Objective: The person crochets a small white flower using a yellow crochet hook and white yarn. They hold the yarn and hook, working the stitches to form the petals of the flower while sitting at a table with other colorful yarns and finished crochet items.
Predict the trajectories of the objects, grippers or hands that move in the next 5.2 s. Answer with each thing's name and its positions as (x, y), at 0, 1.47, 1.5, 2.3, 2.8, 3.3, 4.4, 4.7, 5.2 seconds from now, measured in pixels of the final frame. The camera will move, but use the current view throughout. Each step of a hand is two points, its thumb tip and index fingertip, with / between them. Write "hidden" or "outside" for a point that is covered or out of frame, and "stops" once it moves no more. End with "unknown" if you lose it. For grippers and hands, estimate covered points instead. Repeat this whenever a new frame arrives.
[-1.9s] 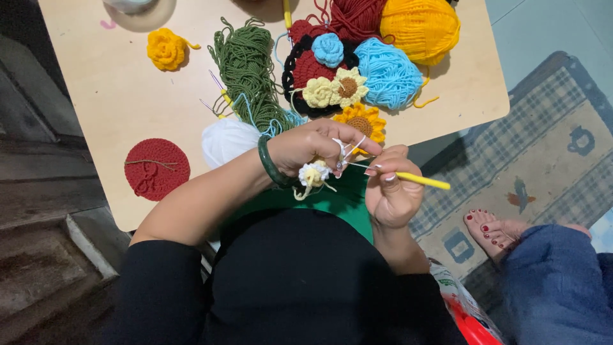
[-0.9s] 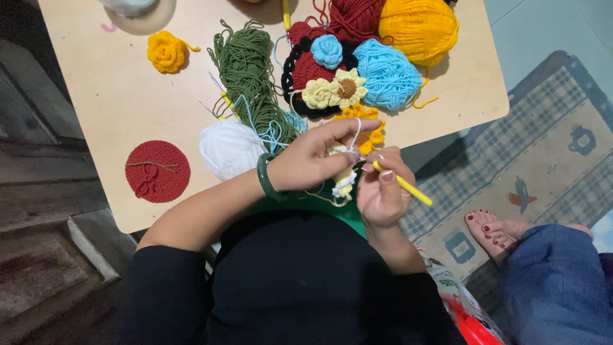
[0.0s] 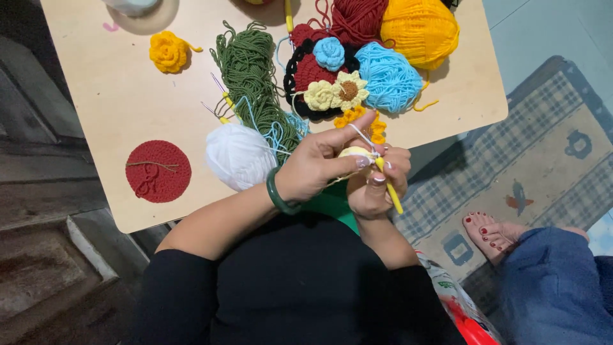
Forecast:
yellow crochet hook: (388, 183) (404, 184) (405, 184) (376, 195) (380, 179) (383, 183) (394, 189) (390, 169) (375, 172)
white and cream crochet flower in progress: (354, 159) (328, 171) (328, 171) (342, 170) (336, 170) (332, 169) (316, 173) (334, 169) (337, 160)
left hand: (367, 160)/(372, 116) (346, 156)/(365, 129) (346, 156)/(366, 130) (355, 164)/(361, 151) (356, 148)/(373, 113) (348, 148)/(363, 148) (332, 154)/(371, 132) (351, 153)/(367, 149) (347, 144)/(359, 104)
right hand: (383, 174)/(388, 164) (394, 185)/(383, 181) (395, 186)/(383, 181) (364, 180)/(360, 172) (370, 170)/(368, 165) (375, 180)/(373, 174) (385, 192)/(375, 187) (386, 167)/(380, 163) (366, 161)/(366, 158)

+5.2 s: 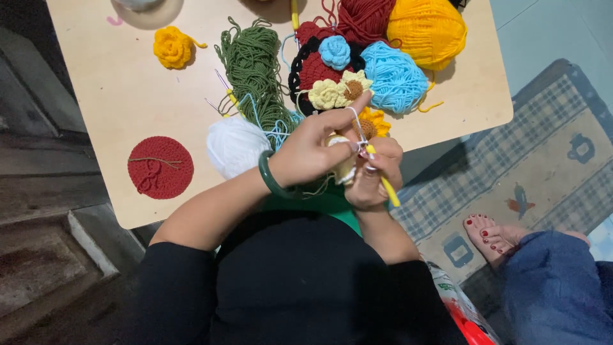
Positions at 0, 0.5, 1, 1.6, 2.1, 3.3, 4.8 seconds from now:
yellow crochet hook: (381, 172) (376, 178) (389, 173) (398, 177) (389, 170) (397, 160) (416, 165)
white and cream crochet flower in progress: (343, 160) (354, 160) (321, 172) (312, 174) (342, 172) (356, 165) (335, 168)
left hand: (354, 144)/(366, 105) (366, 152)/(384, 123) (334, 149)/(367, 122) (334, 147)/(375, 133) (356, 163)/(366, 160) (360, 162)/(364, 139) (347, 162)/(353, 142)
right hand: (372, 162)/(372, 159) (366, 163)/(367, 164) (384, 176)/(370, 168) (395, 180)/(379, 174) (382, 171)/(375, 162) (403, 161)/(388, 154) (413, 166)/(393, 162)

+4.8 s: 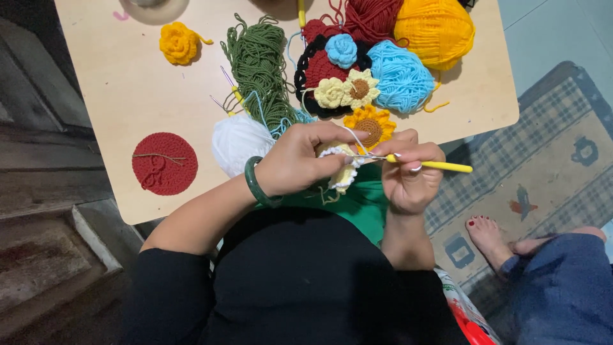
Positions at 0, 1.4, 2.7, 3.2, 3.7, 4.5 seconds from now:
yellow crochet hook: (421, 164) (383, 197) (407, 186) (413, 187) (402, 189) (410, 162)
white and cream crochet flower in progress: (340, 166) (352, 163) (332, 160) (344, 157) (357, 160) (351, 156)
left hand: (352, 160)/(358, 140) (359, 155)/(362, 127) (346, 150)/(369, 129) (360, 162)/(372, 136) (369, 152)/(384, 117) (365, 148)/(384, 114)
right hand: (419, 164)/(399, 161) (367, 191)/(371, 177) (384, 189)/(374, 172) (397, 190)/(380, 175) (392, 188)/(382, 172) (409, 158)/(399, 153)

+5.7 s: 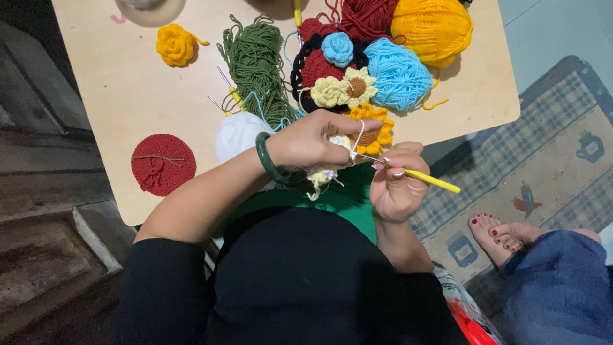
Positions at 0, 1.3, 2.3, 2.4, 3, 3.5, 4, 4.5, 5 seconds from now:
yellow crochet hook: (417, 175) (414, 178) (387, 188) (375, 188) (382, 159) (391, 165) (399, 172) (363, 156) (385, 160)
white and cream crochet flower in progress: (329, 163) (318, 167) (340, 171) (339, 168) (331, 147) (327, 148) (318, 155) (337, 144) (333, 149)
left hand: (350, 156)/(384, 121) (336, 158)/(376, 144) (360, 156)/(381, 132) (363, 156)/(377, 135) (345, 141)/(372, 88) (340, 139)/(369, 89) (339, 141)/(372, 125) (353, 126)/(361, 98) (343, 135)/(370, 119)
right hand: (401, 168)/(385, 163) (392, 175)/(375, 166) (377, 182)/(369, 167) (365, 170)/(362, 160) (376, 152)/(371, 147) (381, 159)/(378, 153) (389, 174)/(381, 168) (356, 144)/(352, 137) (376, 153)/(370, 150)

